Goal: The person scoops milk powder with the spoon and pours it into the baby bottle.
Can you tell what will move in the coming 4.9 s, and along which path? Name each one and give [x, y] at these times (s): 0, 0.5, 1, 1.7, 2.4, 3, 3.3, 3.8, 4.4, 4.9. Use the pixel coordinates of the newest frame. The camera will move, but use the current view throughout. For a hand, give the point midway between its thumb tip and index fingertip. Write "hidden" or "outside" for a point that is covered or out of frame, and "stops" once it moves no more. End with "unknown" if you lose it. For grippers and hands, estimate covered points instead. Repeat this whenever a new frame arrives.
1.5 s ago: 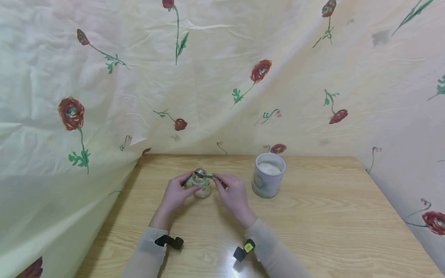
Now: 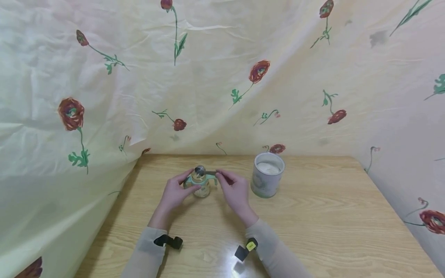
small metal measuring spoon: [210, 172] [217, 167] [240, 162] [271, 160] [276, 164] [275, 164] [271, 166] [266, 168] [271, 169] [277, 170]
left hand: [205, 177] [203, 172] [216, 169] [251, 168] [268, 168] [272, 167] stops
right hand: [223, 173] [233, 168] [258, 165] [289, 163] [287, 166] [284, 167] [279, 168] [274, 170] [283, 164] [292, 169]

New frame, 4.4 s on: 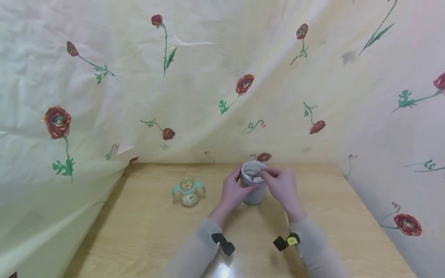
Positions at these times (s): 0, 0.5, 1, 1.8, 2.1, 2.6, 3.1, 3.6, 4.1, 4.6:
right hand: [268, 170] [276, 175] [280, 177] [279, 177] [279, 177] [279, 177] [280, 176] stops

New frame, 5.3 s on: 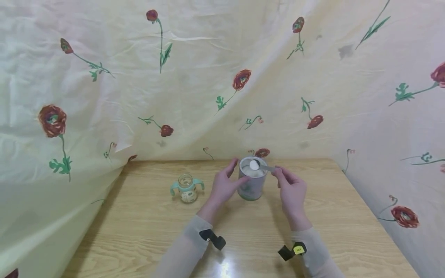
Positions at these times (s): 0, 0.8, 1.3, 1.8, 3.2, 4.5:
small metal measuring spoon: [266, 168] [253, 166] [238, 166] [222, 168] [197, 175] [195, 179]
left hand: [250, 167] [215, 167] [191, 171] [189, 176] [193, 182] [193, 184]
right hand: [284, 168] [270, 166] [255, 167] [238, 169] [213, 173] [207, 179]

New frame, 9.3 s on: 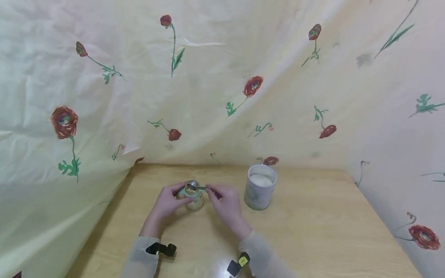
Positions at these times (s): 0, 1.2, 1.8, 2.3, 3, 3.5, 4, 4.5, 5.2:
small metal measuring spoon: [202, 188] [208, 180] [228, 176] [256, 169] [265, 172] [271, 174] [270, 175] [265, 180] [263, 182]
left hand: [200, 189] [198, 186] [200, 178] [217, 176] [250, 179] [259, 179] [264, 178] stops
right hand: [213, 189] [223, 180] [244, 177] [273, 170] [283, 171] [284, 173] [280, 178] [274, 180] [269, 180]

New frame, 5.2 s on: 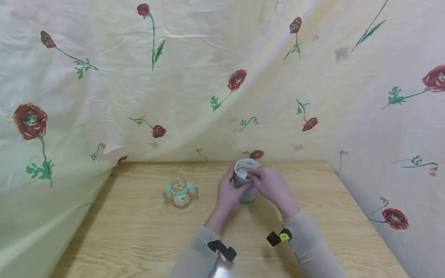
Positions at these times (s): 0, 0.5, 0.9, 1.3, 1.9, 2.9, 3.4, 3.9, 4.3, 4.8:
small metal measuring spoon: [249, 176] [248, 176] [251, 176] [251, 175] [258, 172] [259, 173] stops
right hand: [255, 174] [258, 171] [265, 172] [267, 171] [273, 172] [275, 173] [276, 173] [276, 172] stops

